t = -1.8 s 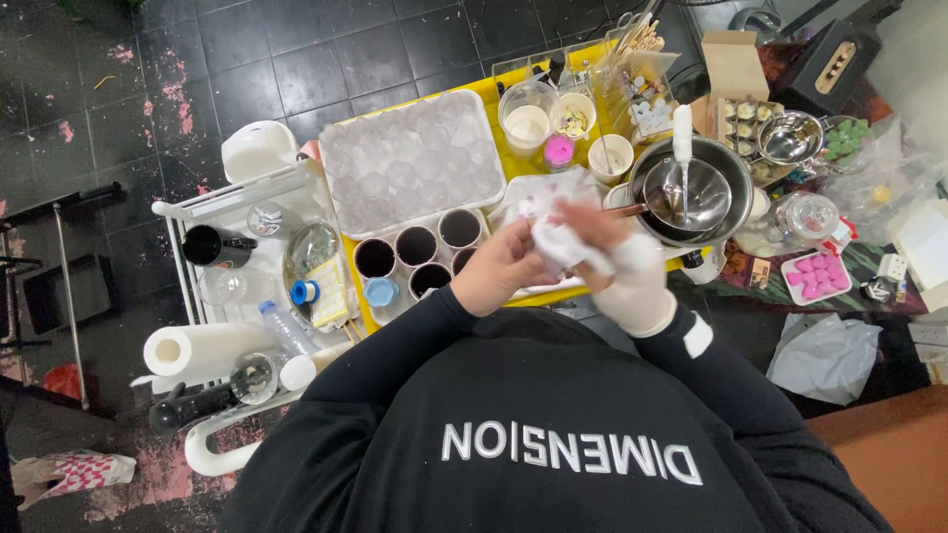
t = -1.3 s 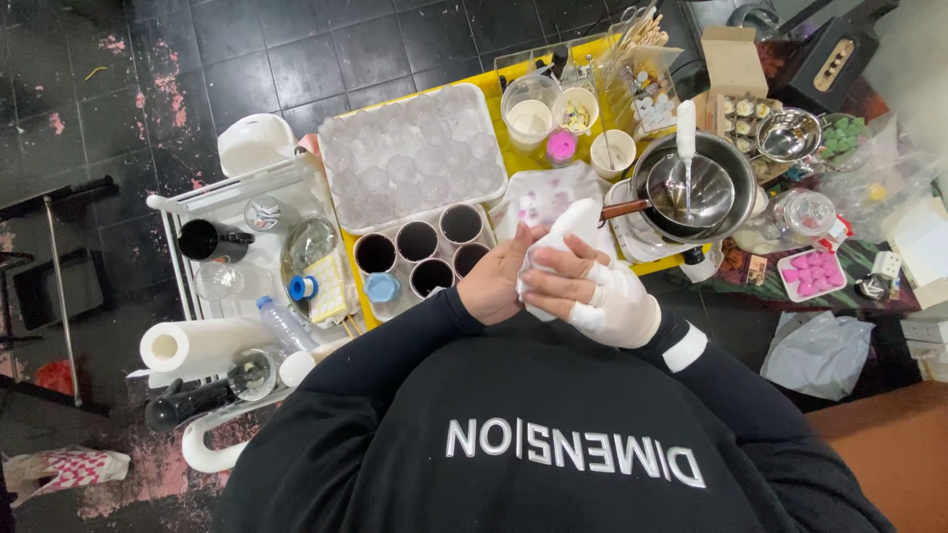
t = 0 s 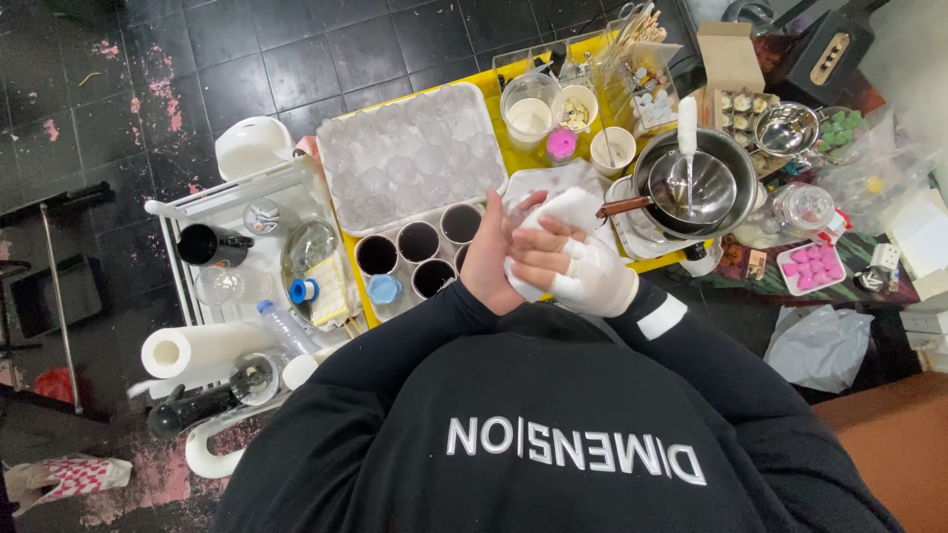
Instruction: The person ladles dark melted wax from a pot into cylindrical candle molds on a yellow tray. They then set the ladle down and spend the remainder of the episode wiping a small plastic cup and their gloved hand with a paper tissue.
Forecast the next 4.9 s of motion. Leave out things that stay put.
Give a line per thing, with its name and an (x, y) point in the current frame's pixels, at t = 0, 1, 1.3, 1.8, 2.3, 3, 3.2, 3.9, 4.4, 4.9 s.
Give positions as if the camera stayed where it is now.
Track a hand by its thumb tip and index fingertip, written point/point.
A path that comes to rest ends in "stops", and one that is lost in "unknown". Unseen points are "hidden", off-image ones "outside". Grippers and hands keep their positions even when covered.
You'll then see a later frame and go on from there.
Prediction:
white paper tissue: (554, 230) (573, 273) (611, 256) (594, 269) (594, 271) (598, 271) (597, 241) (545, 292) (589, 290) (578, 229)
small clear plastic cup: hidden (522, 247) (439, 222) (330, 147) (335, 133) stops
small clear plastic cup: hidden hidden hidden hidden hidden (435, 111) (449, 144) (524, 263) (552, 253) (565, 260)
left hand: (492, 199)/(540, 202) (566, 254)/(546, 225) (475, 220)/(440, 202) (388, 163)/(356, 142) (398, 157)/(362, 138) (461, 125)/(429, 100) (477, 156)/(438, 117) (537, 282)/(553, 250) (543, 263)/(553, 237) (563, 285)/(575, 239)
right hand: (537, 270)/(517, 262) (585, 238)/(555, 220) (622, 235)/(595, 216) (611, 243)/(592, 225) (614, 245)/(593, 231) (618, 248)/(595, 231) (614, 221)/(589, 201) (541, 292)/(533, 270) (568, 285)/(582, 278) (599, 209)/(565, 207)

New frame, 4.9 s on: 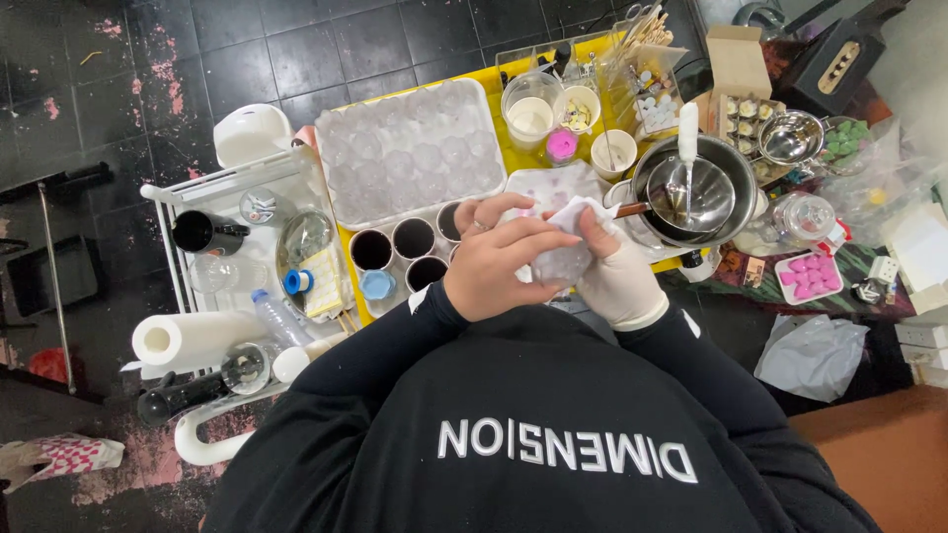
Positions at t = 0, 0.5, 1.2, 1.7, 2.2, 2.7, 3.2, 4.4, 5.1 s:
white paper tissue: (575, 230) (566, 253) (519, 250) (547, 275) (573, 226) (596, 270) (612, 283) (598, 278) (602, 243)
small clear plastic cup: (560, 261) (561, 260) (540, 249) (526, 242) (558, 282) (456, 190) (385, 129) hidden hidden
small clear plastic cup: hidden hidden hidden hidden hidden hidden hidden (352, 175) (386, 181)
left hand: (557, 286)/(571, 240) (560, 285)/(573, 239) (510, 194)/(571, 205) (530, 225)/(546, 209) (576, 287)/(598, 242) (473, 211)/(454, 167) (417, 142)/(392, 119) (365, 185)/(318, 163) (408, 192)/(378, 161)
right hand: (596, 210)/(563, 207) (583, 217)/(551, 226) (529, 251)/(509, 209) (548, 298)/(521, 287) (559, 266)/(549, 230) (610, 257)/(591, 229) (631, 263)/(609, 242) (614, 257)/(593, 248) (597, 241)/(586, 211)

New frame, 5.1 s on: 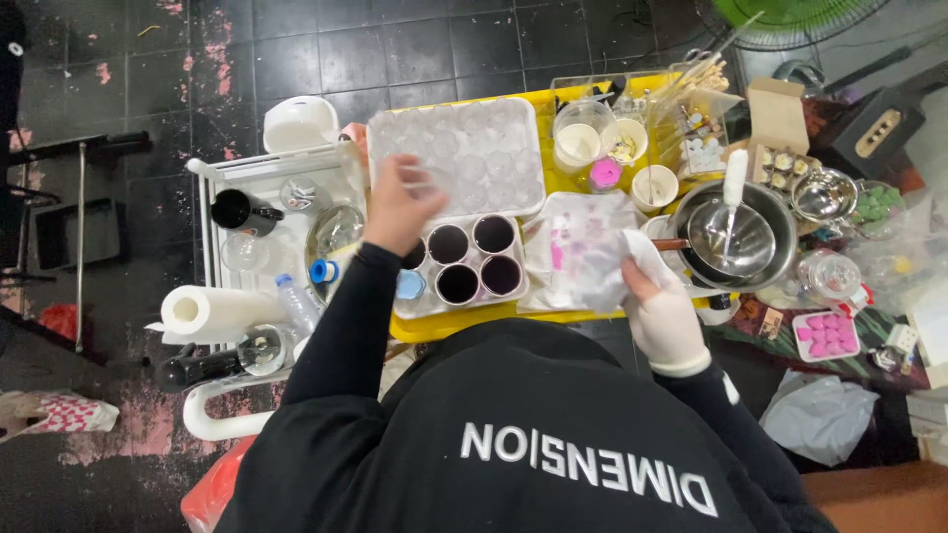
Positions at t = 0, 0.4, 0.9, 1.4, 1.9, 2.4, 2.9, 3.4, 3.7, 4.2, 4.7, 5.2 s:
white paper tissue: (630, 269) (563, 273) (610, 244) (618, 274) (640, 236) (561, 290) (581, 259) (590, 295) (656, 291) (666, 292) (659, 286) (642, 285)
small clear plastic cup: (422, 182) (534, 241) (578, 267) (591, 303) (557, 250) (554, 240) (551, 232) (549, 224) (488, 179) (469, 127) hidden hidden
left hand: (442, 196)/(417, 162) (551, 269)/(539, 218) (592, 302)/(583, 208) (620, 330)/(621, 246) (589, 272)/(554, 185) (538, 220)/(598, 217) (538, 211)/(623, 242) (509, 195)/(551, 180) (506, 189)/(476, 142) (490, 147)/(477, 109) (487, 147)/(462, 110) (427, 186)/(388, 155)
right hand: (625, 267)/(617, 236) (561, 270)/(554, 239) (630, 246)/(595, 216) (601, 270)/(581, 242) (648, 231)/(628, 227) (561, 278)/(547, 256) (567, 293)/(544, 273) (573, 308)/(572, 296) (679, 280)/(660, 271) (683, 288)/(684, 271) (679, 284)/(676, 268) (658, 281)/(652, 274)

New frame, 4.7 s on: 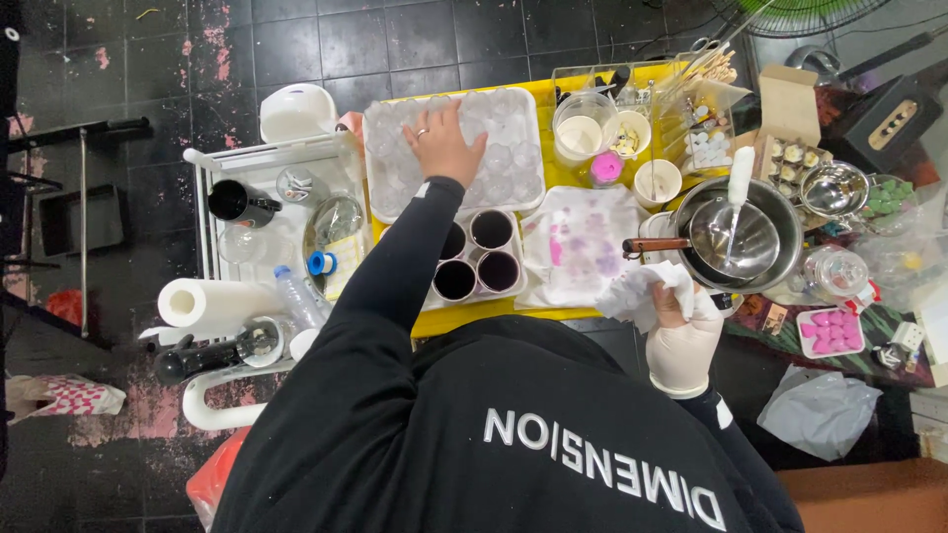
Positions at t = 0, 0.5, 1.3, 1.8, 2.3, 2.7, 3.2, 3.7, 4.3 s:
white paper tissue: (641, 290) (625, 288) (624, 272) (564, 287) (600, 288) (573, 273) (565, 318) (614, 251) (615, 325)
small clear plastic cup: hidden (398, 165) (435, 173) (538, 275) (558, 281) (547, 303) (551, 315) (546, 278) (591, 287)
left hand: (479, 141)/(453, 102) (417, 179)/(378, 147) (458, 183)/(440, 156) (555, 300)/(573, 262) (552, 284)/(573, 273) (548, 329)/(571, 289) (546, 325)/(568, 296) (553, 299)/(559, 253) (587, 291)/(608, 281)
right hand: (661, 289)/(659, 273) (641, 285)/(636, 277) (634, 267)/(627, 251) (544, 302)/(552, 295) (582, 299)/(596, 295) (598, 262)/(576, 243) (603, 261)/(561, 255) (612, 258)/(614, 237) (598, 315)/(603, 308)

